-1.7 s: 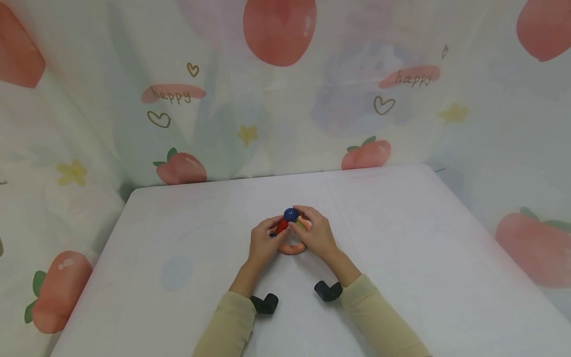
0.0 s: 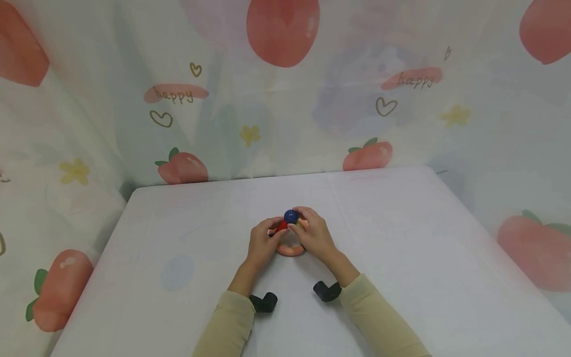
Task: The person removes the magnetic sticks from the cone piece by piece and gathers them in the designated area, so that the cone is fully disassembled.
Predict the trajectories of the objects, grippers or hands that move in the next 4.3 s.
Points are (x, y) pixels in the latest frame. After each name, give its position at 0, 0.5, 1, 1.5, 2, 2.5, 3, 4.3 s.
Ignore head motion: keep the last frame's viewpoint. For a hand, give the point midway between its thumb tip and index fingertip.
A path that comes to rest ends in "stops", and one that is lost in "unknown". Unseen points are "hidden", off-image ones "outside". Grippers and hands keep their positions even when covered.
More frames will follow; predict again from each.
red magnetic stick: (281, 227) (279, 225) (272, 224) (262, 226) (259, 227) (262, 229) (261, 228) (277, 246)
left hand: (297, 224) (294, 224) (287, 223) (276, 223) (272, 223) (265, 217) (269, 229) (287, 250)

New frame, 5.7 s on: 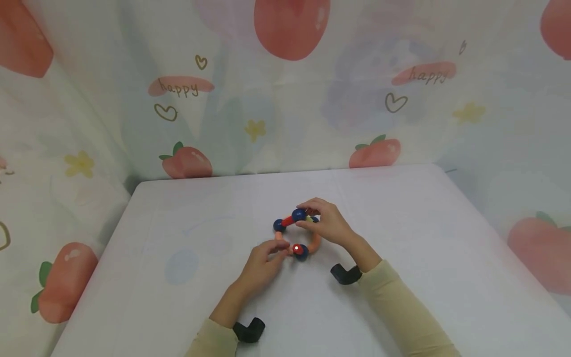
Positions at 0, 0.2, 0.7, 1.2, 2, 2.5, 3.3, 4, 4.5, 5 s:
blue magnetic ball: (299, 215) (299, 215) (299, 214) (298, 214) (301, 209) (301, 209) (302, 209) (301, 210) (303, 208) (306, 205)
red magnetic stick: (287, 221) (288, 221) (288, 219) (287, 218) (282, 217) (269, 213) (259, 216) (255, 217) (256, 217) (256, 226)
left hand: (298, 244) (289, 219) (303, 216) (303, 218) (296, 216) (281, 210) (265, 211) (258, 212) (260, 213) (262, 224)
right hand: (307, 216) (308, 217) (306, 215) (306, 215) (309, 211) (309, 211) (309, 210) (308, 210) (310, 208) (314, 205)

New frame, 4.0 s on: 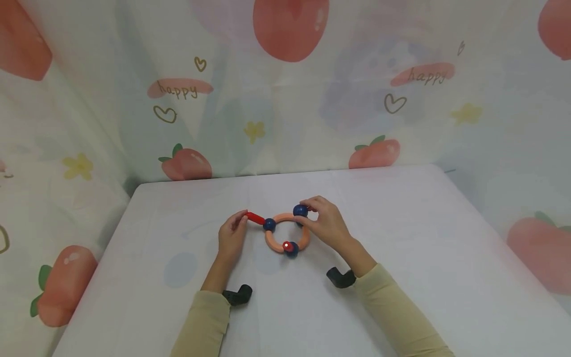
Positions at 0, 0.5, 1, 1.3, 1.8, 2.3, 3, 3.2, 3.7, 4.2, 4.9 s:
blue magnetic ball: (301, 211) (303, 209) (305, 206) (304, 206) (306, 207) (307, 195) (321, 201) (321, 205) (321, 202) (320, 206) (321, 213)
red magnetic stick: (255, 218) (256, 218) (256, 227) (250, 232) stops
left hand: (258, 213) (260, 215) (262, 225) (280, 213) (315, 213) (312, 213) (309, 216) (308, 214) (307, 208) (307, 209) (307, 214)
right hand: (308, 212) (310, 209) (313, 206) (313, 205) (315, 208) (317, 196) (329, 200) (330, 204) (329, 201) (328, 204) (313, 205)

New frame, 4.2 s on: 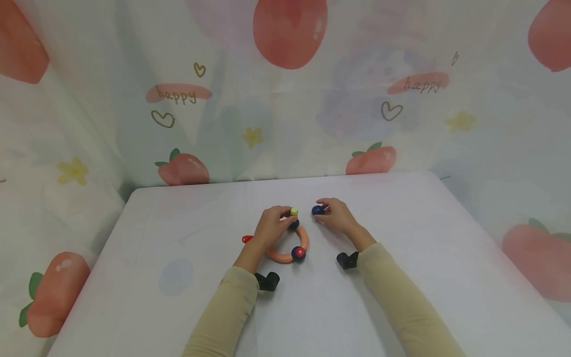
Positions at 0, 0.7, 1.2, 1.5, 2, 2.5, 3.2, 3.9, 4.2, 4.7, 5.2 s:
yellow-green magnetic stick: (294, 212) (294, 214) (295, 212) (296, 198) (313, 201) (343, 217) (353, 240) stops
left hand: (305, 214) (305, 219) (304, 220) (304, 220) (304, 221) (304, 221) (304, 221) (299, 232) (302, 249) (309, 253) (310, 252)
right hand: (326, 209) (311, 210) (300, 218) (301, 204) (318, 207) (348, 223) (359, 242) (361, 234) (339, 231) (311, 253) (308, 255)

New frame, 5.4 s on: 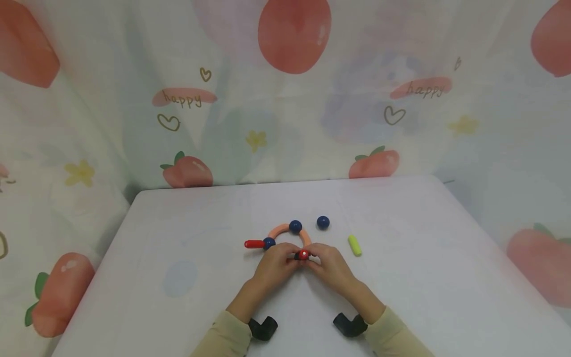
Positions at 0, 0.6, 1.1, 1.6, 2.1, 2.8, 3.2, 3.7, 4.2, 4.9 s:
red magnetic stick: (303, 255) (310, 246) (327, 244) (341, 242) stops
red magnetic stick: (254, 244) (254, 244) (254, 244) (254, 244) (254, 244) (254, 244) (254, 244) (255, 244) (260, 257) (277, 265)
left hand: (313, 255) (313, 257) (312, 257) (313, 256) (313, 256) (313, 256) (285, 232) (266, 244) (270, 260) (290, 264)
right hand: (311, 258) (317, 252) (336, 250) (352, 250) (358, 254) (359, 253) (347, 254) (313, 256) (316, 250) (304, 244)

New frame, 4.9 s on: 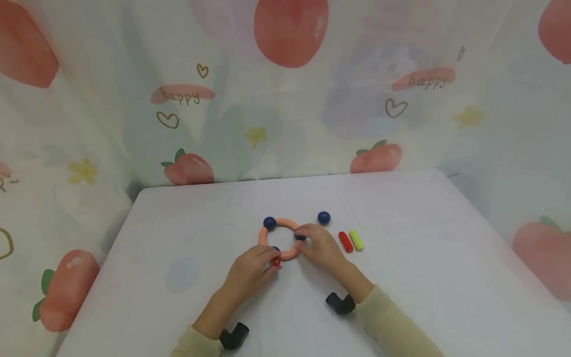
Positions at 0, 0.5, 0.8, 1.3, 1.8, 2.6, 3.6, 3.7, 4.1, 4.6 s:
red magnetic stick: (277, 261) (276, 258) (277, 256) (283, 249) (322, 237) (335, 245) stops
right hand: (304, 240) (286, 258) (287, 255) (289, 251) (330, 246) (347, 254) (343, 244) (333, 246) (303, 252) (293, 253)

